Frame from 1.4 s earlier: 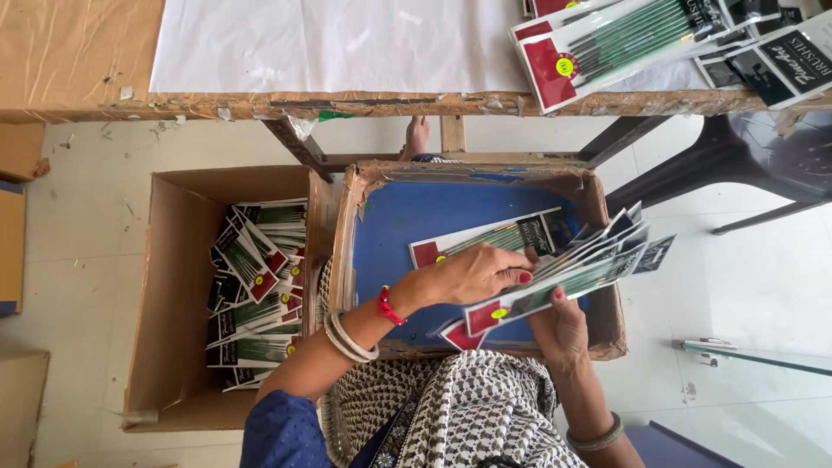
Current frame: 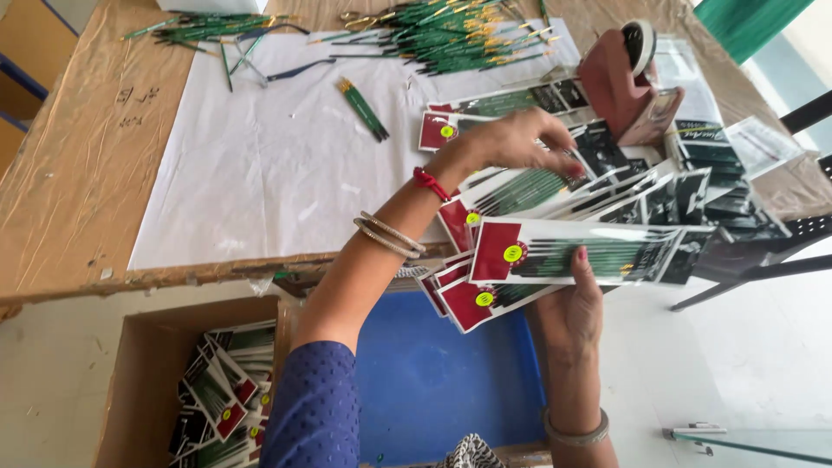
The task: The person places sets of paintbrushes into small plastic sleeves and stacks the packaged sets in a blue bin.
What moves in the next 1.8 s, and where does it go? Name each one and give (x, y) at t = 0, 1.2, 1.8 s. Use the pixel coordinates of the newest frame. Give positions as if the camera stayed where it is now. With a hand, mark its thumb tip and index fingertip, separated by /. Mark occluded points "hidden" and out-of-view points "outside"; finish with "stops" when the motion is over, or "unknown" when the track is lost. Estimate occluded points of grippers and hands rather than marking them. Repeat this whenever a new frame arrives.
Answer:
fanned bunch of packaged paintbrush sets: (585, 252) (572, 258) (473, 314)
stack of packaged paintbrush sets: (533, 189) (586, 172) (432, 252)
left hand: (568, 176)/(552, 160) (551, 207)/(543, 188) (387, 379)/(384, 277)
right hand: (582, 254)/(568, 237) (574, 252)/(561, 237) (439, 361)/(457, 308)

